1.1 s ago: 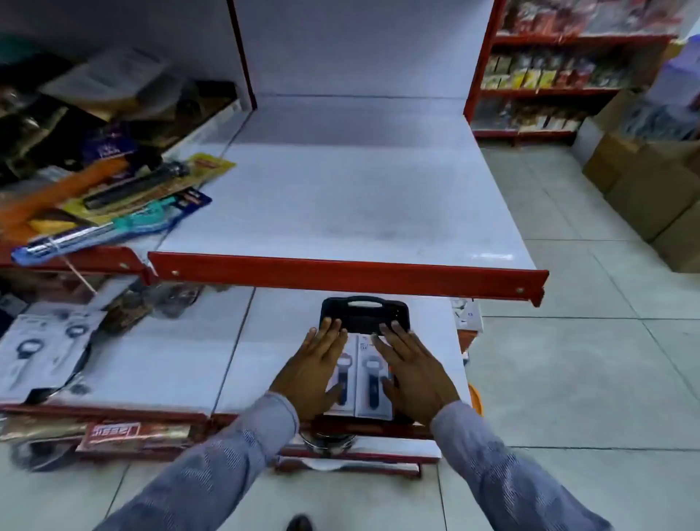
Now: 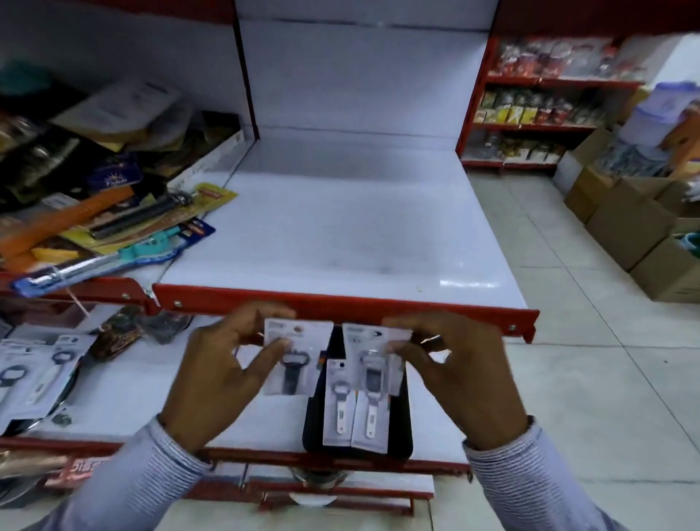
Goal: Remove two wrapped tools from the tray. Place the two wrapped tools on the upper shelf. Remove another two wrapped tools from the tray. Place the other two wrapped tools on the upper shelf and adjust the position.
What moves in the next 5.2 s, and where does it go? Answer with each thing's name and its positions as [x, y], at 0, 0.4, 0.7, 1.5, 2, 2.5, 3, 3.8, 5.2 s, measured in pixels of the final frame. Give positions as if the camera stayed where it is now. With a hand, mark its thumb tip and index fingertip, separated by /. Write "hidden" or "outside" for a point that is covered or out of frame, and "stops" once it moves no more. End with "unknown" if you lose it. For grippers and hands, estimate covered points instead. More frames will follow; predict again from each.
packaged black bottle opener: [295, 359] [297, 228] [300, 248] [307, 256] stops
packaged black bottle opener: [374, 361] [369, 230] [366, 252] [365, 255] [365, 255] [365, 255] [365, 255] [365, 255] [361, 262]
packaged white bottle opener: [340, 403] [340, 403] [340, 403] [340, 403] [342, 398] [339, 377] [390, 219] [416, 255] [418, 268]
packaged white bottle opener: [372, 415] [372, 415] [372, 415] [372, 415] [370, 394] [374, 368] [496, 212] [508, 249] [514, 276]
left hand: [289, 342]/[293, 319] [288, 176]/[282, 153] [308, 214]/[293, 196] [348, 410]/[355, 368] [340, 417]/[345, 352] [331, 384]/[345, 371] [373, 173]/[363, 145] [410, 272]/[418, 231] [362, 272]/[371, 234]
right hand: [390, 346]/[384, 325] [396, 180]/[397, 164] [374, 207]/[387, 198] [392, 398]/[377, 364] [373, 419]/[375, 349] [390, 383]/[376, 375] [468, 170]/[469, 151] [450, 270]/[447, 234] [453, 294]/[424, 254]

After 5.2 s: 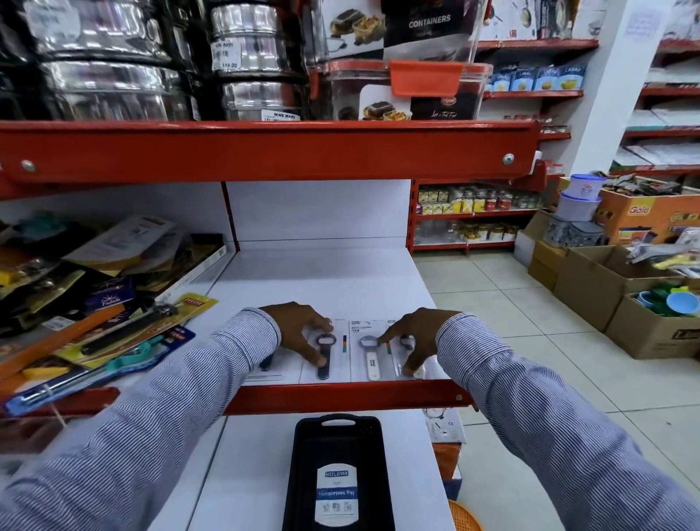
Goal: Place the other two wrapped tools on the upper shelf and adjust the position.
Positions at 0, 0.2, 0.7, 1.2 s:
packaged black bottle opener: [269, 357] [269, 357] [268, 349] [283, 355]
left hand: [324, 362]/[333, 326] [328, 364]/[332, 327] [301, 353]/[310, 311] [283, 368]/[297, 329]

